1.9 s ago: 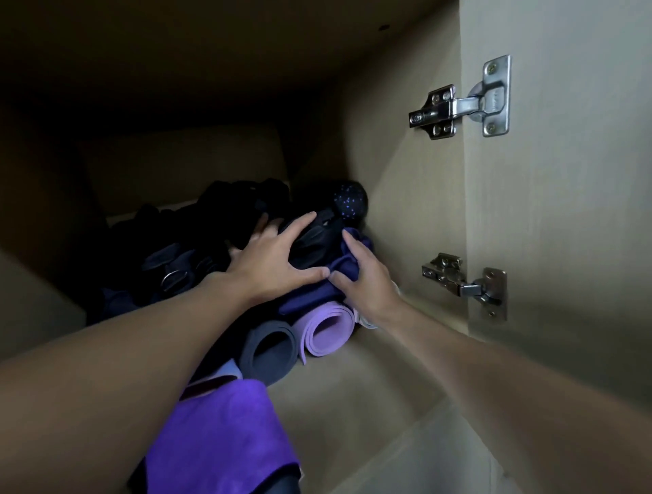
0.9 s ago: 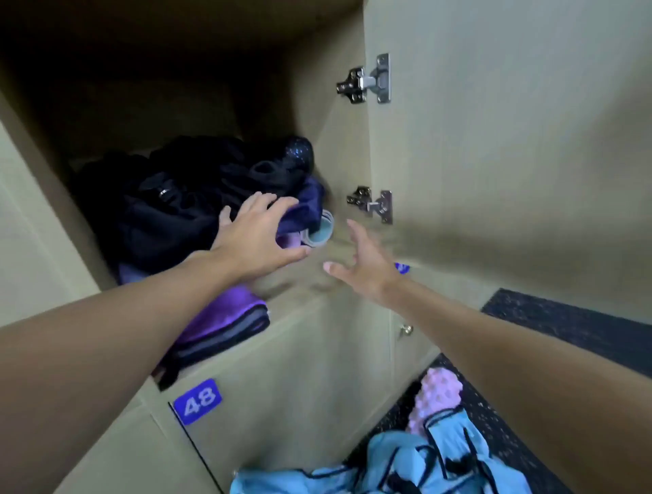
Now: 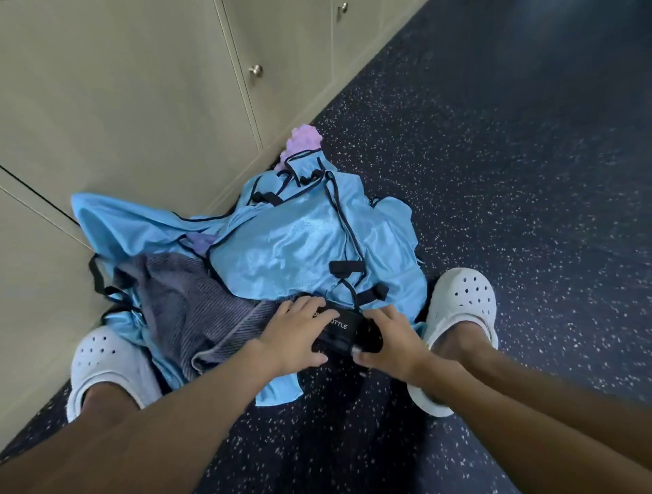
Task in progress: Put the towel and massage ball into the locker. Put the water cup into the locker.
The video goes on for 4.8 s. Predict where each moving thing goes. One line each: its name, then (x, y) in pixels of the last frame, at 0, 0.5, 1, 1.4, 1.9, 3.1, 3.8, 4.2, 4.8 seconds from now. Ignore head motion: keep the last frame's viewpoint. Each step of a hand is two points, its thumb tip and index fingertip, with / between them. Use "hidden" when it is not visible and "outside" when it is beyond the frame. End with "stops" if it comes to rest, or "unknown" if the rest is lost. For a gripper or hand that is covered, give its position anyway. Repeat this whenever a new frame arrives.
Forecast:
black sport bottle: (341, 330) (341, 324) (305, 151) outside outside outside outside stops
gray striped towel: (194, 311) (194, 311) (194, 311) (194, 311) (194, 311) (194, 311) (194, 311) (194, 311) (158, 311)
left hand: (327, 353)/(338, 307) (335, 346)/(339, 294) (339, 197)/(304, 161) outside outside outside outside (170, 151)/(160, 149) (166, 296)/(148, 279)
right hand: (351, 353)/(362, 309) (354, 352)/(362, 298) (314, 161)/(339, 78) outside outside outside outside (194, 178)/(205, 159) (208, 301)/(215, 282)

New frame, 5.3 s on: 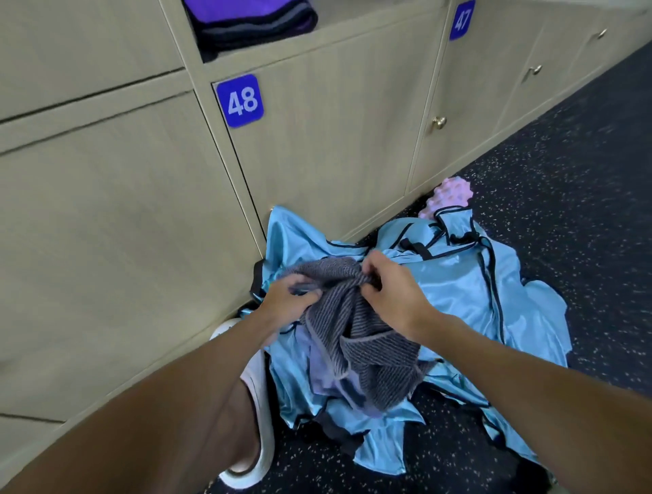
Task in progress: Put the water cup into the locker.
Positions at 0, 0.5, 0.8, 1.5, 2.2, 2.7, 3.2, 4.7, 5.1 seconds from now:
gray striped towel: (357, 331) (445, 237) (482, 213) (366, 336) (366, 320) (380, 319) (400, 320) (527, 223) (456, 196)
left hand: (321, 290)/(319, 282) (449, 86)/(436, 59) (483, 73)/(493, 34) (367, 352)/(349, 357) (357, 365)/(339, 333) (358, 369)/(331, 354) (325, 324)/(321, 304) outside outside
right hand: (368, 283)/(365, 277) (482, 83)/(485, 60) (550, 21)/outside (410, 301)/(413, 297) (385, 237)/(386, 250) (439, 271)/(445, 261) (457, 258)/(454, 253) (632, 29)/(611, 43) outside

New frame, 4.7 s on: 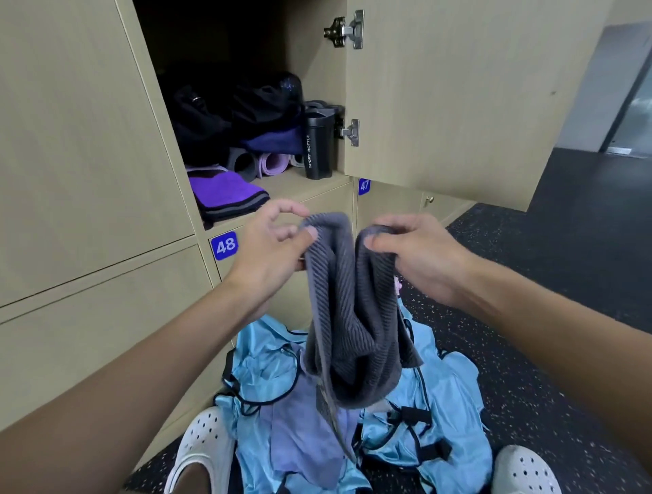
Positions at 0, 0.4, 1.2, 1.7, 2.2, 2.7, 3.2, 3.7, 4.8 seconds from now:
gray striped towel: (354, 316) (334, 303) (355, 297) (365, 292) (377, 325) (366, 343) (351, 352) (347, 326) (383, 309)
left hand: (311, 233)/(311, 217) (249, 227)/(247, 202) (252, 228)/(243, 195) (250, 230)/(253, 226) (270, 237)/(265, 225) (386, 277)/(368, 265) (339, 263)/(357, 264) (306, 244)/(322, 242) (353, 236)/(301, 175)
right hand: (367, 248)/(365, 250) (451, 241)/(441, 231) (479, 227)/(474, 221) (485, 230)/(485, 234) (473, 249)/(469, 255) (393, 284)/(357, 273) (393, 304)/(372, 302) (393, 279)/(415, 289) (410, 201)/(449, 158)

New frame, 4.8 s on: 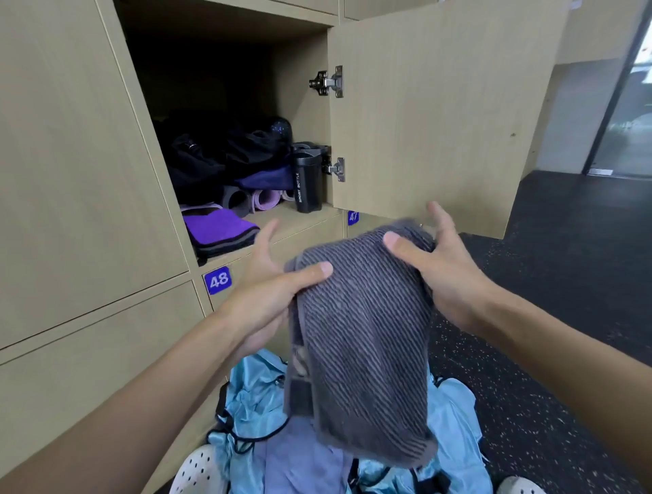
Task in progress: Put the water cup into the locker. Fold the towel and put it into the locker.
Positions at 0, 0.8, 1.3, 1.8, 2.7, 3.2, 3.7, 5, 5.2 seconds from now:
gray striped towel: (362, 341) (340, 320) (331, 286) (340, 273) (278, 215) (237, 206) (226, 216) (221, 214) (221, 214)
left hand: (330, 273)/(284, 218) (311, 275)/(312, 261) (289, 225)/(268, 221) (303, 258)/(298, 224) (243, 201)/(232, 197) (243, 211)/(221, 201) (232, 226)/(212, 198) (299, 408)/(294, 408) (294, 439)/(289, 433)
right hand: (380, 241)/(417, 199) (379, 275)/(364, 258) (358, 287)/(376, 224) (378, 252)/(360, 231) (298, 206)/(305, 193) (241, 191)/(238, 186) (236, 230)/(234, 197) (328, 414)/(330, 418) (329, 446)/(332, 438)

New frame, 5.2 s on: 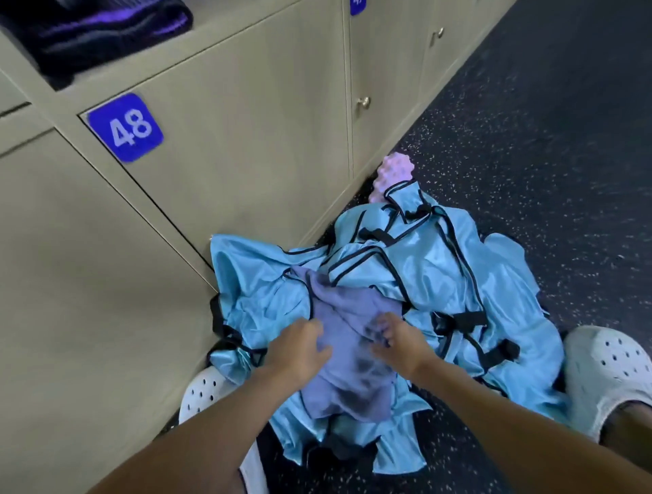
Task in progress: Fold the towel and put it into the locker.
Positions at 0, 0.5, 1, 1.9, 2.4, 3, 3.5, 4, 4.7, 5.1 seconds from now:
lavender-blue yoga towel: (346, 351) (349, 336) (391, 346) (410, 352) (409, 351) (474, 225) (463, 173) (445, 51) (409, 58) (418, 54)
left hand: (327, 343)/(318, 336) (316, 359)/(298, 340) (330, 354)/(317, 328) (371, 308)/(362, 313) (371, 294)/(356, 312) (289, 27)/(300, 62) (280, 23)/outside (252, 13)/outside (197, 10)/outside (180, 11)/outside
right hand: (373, 342)/(375, 332) (413, 303)/(417, 306) (476, 324)/(472, 328) (374, 398)/(375, 381) (402, 380)/(417, 376) (648, 116)/outside outside outside outside outside

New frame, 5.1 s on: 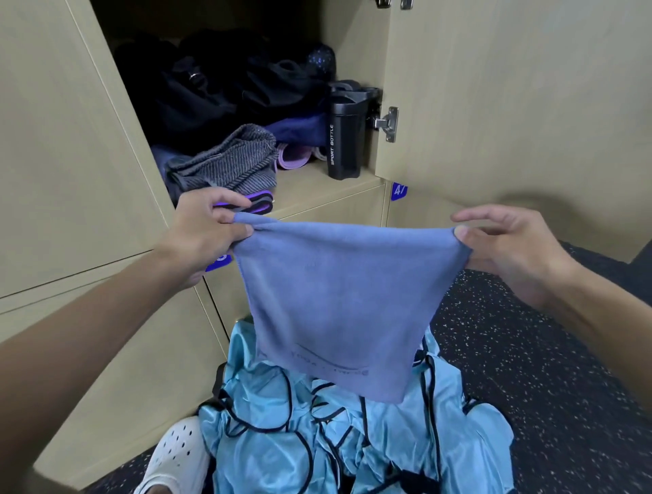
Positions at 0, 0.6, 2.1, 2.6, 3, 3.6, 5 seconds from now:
lavender-blue yoga towel: (341, 300) (345, 293) (367, 309) (366, 327) (354, 324) (356, 274) (356, 248)
left hand: (251, 231)/(252, 208) (258, 232)/(254, 193) (294, 211)/(289, 227) (371, 265)/(364, 256) (356, 253)/(364, 250) (349, 213)/(301, 182) (331, 201)/(305, 182)
right hand: (454, 231)/(450, 221) (464, 240)/(456, 223) (462, 243)/(458, 241) (396, 272)/(367, 246) (390, 277)/(382, 263) (391, 231)/(418, 183) (392, 224)/(428, 162)

